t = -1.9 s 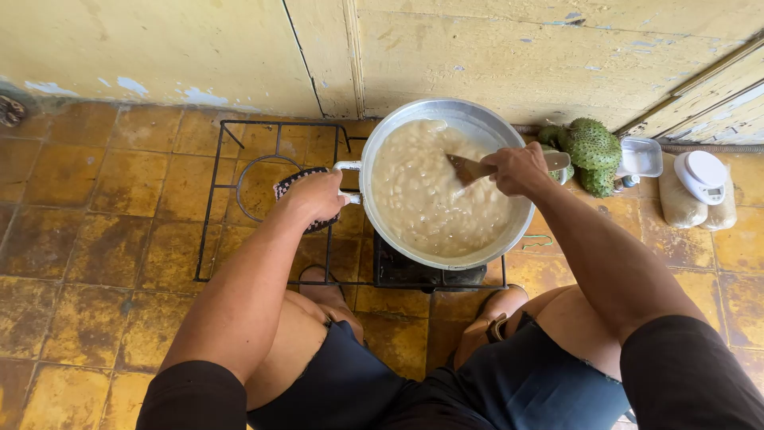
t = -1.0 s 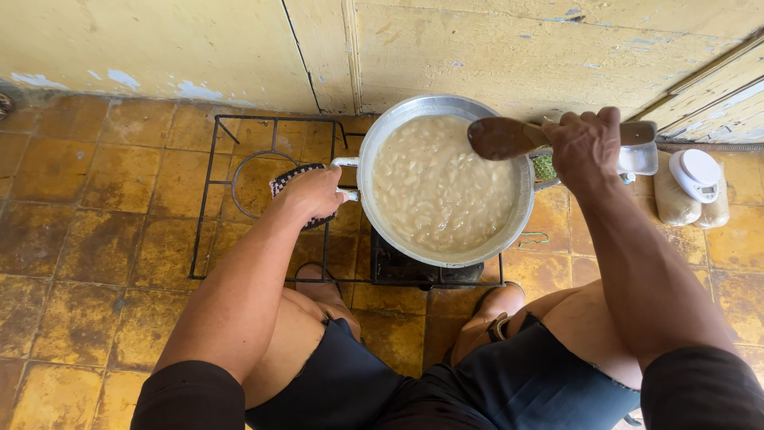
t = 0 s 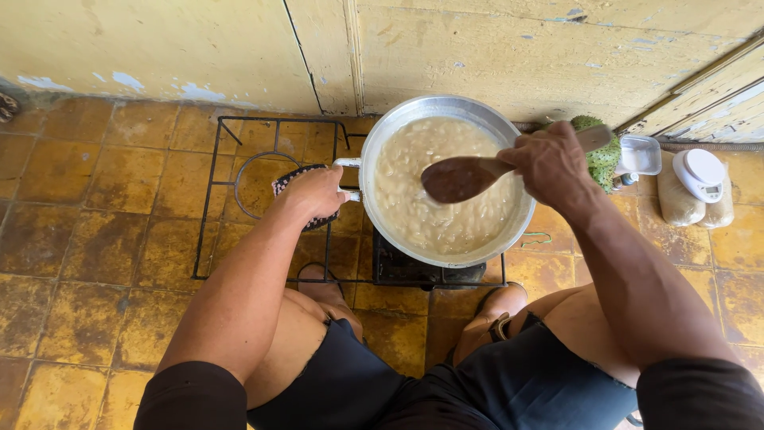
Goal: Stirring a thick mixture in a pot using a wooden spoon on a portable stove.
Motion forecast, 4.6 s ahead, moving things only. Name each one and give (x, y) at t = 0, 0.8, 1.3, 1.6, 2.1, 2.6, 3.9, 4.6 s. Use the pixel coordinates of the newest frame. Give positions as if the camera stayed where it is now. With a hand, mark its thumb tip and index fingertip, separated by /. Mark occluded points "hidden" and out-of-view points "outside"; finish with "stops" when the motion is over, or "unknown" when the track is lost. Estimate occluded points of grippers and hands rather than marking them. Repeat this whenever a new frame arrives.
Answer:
wooden spoon: (501, 165) (504, 175) (487, 173) (544, 157) (522, 199) (484, 181) (484, 171) (514, 151)
right hand: (516, 167)/(505, 164) (499, 185)/(492, 182) (499, 181)/(486, 173) (557, 154)/(532, 154) (519, 208)/(523, 208) (493, 193)/(488, 188) (489, 180)/(476, 167) (525, 161)/(509, 157)

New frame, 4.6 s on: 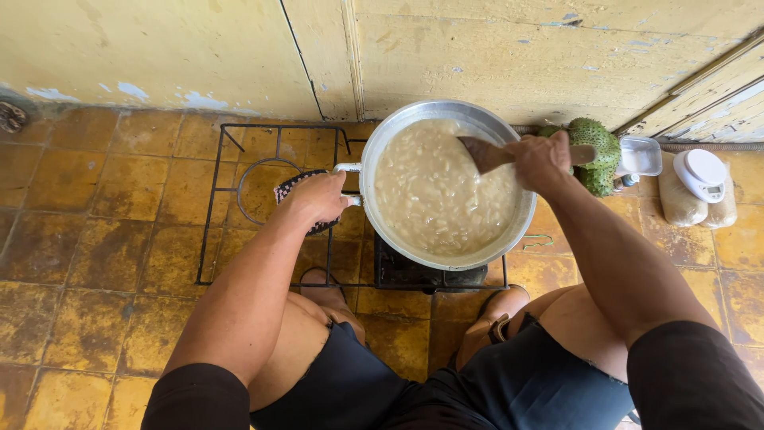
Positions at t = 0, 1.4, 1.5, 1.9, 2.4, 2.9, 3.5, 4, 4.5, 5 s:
wooden spoon: (513, 153) (507, 169) (495, 170) (484, 173) (546, 154) (492, 171) (538, 153) (525, 185) (484, 169) (555, 185)
right hand: (524, 164)/(509, 159) (503, 179)/(495, 172) (490, 182)/(481, 173) (496, 179)/(479, 171) (563, 158)/(545, 159) (488, 182)/(480, 173) (541, 147)/(522, 145) (520, 194)/(519, 195) (489, 179)/(483, 173) (571, 191)/(563, 203)

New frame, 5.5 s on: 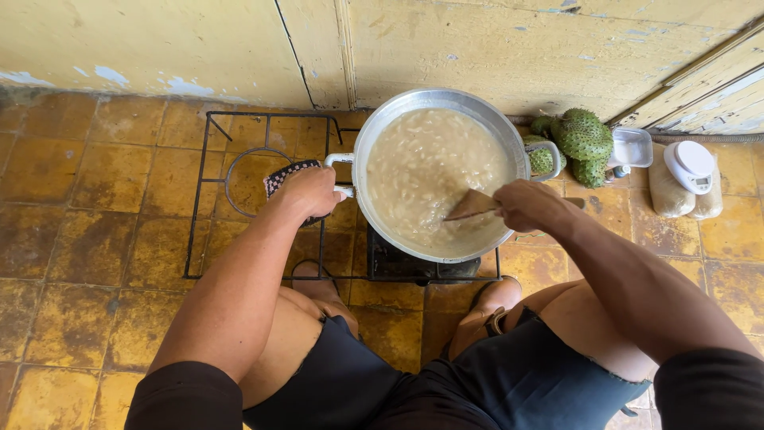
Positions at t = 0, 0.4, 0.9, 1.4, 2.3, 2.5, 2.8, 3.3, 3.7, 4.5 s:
wooden spoon: (504, 204) (475, 176) (554, 156) (500, 165) (558, 164) (538, 186) (502, 177) (472, 161) (518, 124) (474, 169)
left hand: (340, 197)/(328, 183) (340, 197)/(329, 181) (344, 197)/(330, 170) (340, 196)/(330, 177) (344, 197)/(333, 167) (342, 194)/(334, 169) (343, 195)/(336, 168) (339, 194)/(331, 169) stops
right hand: (500, 216)/(509, 221) (478, 190)/(479, 186) (567, 150)/(565, 164) (493, 177)/(490, 171) (553, 167)/(561, 176) (544, 195)/(533, 196) (496, 187)/(495, 187) (482, 165)/(471, 163) (535, 130)/(522, 131) (477, 177)/(465, 163)

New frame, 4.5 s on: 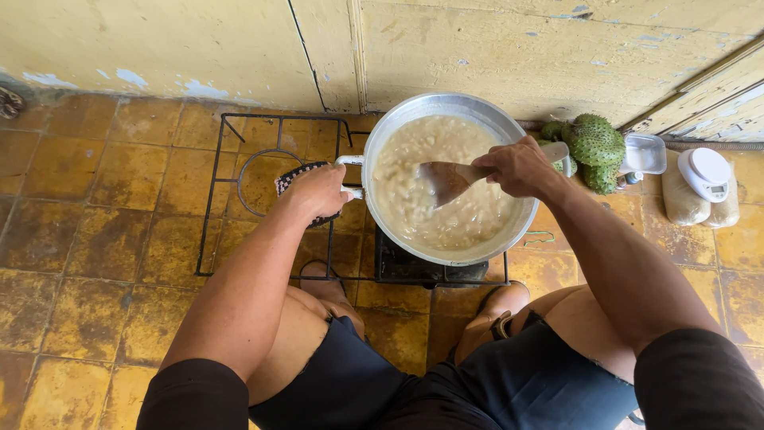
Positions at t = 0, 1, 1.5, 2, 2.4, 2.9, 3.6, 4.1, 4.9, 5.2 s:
wooden spoon: (483, 172) (499, 166) (486, 172) (551, 139) (506, 169) (493, 167) (532, 179) (492, 174) (519, 138) (491, 165)
right hand: (486, 180)/(475, 166) (491, 177)/(482, 168) (494, 179)/(479, 169) (559, 139)/(553, 142) (498, 179)/(491, 172) (504, 173)/(487, 163) (533, 189)/(524, 187) (490, 185)/(482, 174) (535, 146)/(521, 146) (487, 177)/(479, 164)

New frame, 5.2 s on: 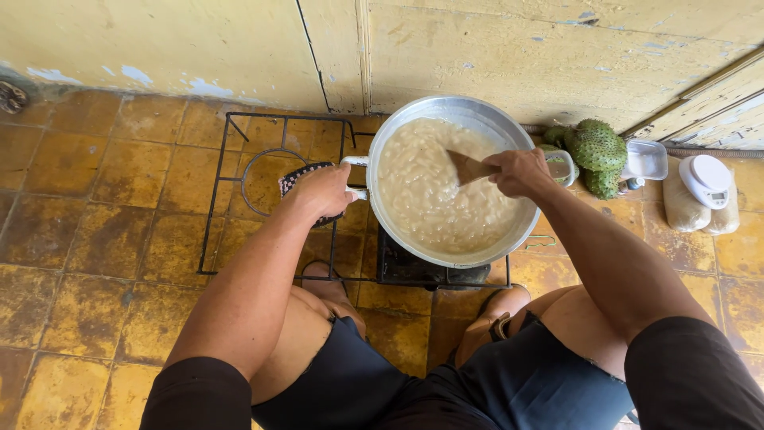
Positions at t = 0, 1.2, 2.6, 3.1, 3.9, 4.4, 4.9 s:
wooden spoon: (495, 167) (522, 154) (534, 163) (501, 169) (569, 172) (516, 187) (501, 184)
right hand: (491, 179)/(483, 166) (533, 165)/(522, 161) (540, 173)/(532, 169) (499, 177)/(488, 163) (565, 170)/(571, 185) (506, 195)/(508, 197) (510, 192)/(499, 184)

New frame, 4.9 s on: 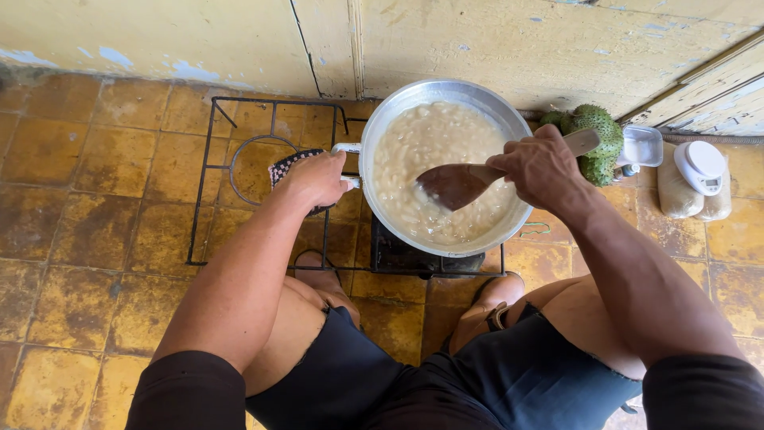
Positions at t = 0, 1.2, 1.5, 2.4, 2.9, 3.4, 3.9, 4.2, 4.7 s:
wooden spoon: (499, 170) (485, 162) (497, 157) (499, 154) (547, 143) (538, 194) (491, 172) (522, 182) (528, 222)
left hand: (345, 183)/(340, 155) (345, 184)/(337, 157) (345, 187)/(334, 162) (343, 192)/(327, 182) (343, 193)/(325, 176) (345, 193)/(326, 177) (345, 195)/(326, 180) (344, 194)/(326, 179) (348, 193)/(325, 188)
right hand: (508, 178)/(496, 170) (486, 172)/(476, 156) (508, 164)/(495, 153) (495, 165)/(487, 153) (562, 140)/(541, 146) (539, 204)/(535, 207) (495, 186)/(493, 181) (533, 191)/(533, 190) (527, 221)/(546, 237)

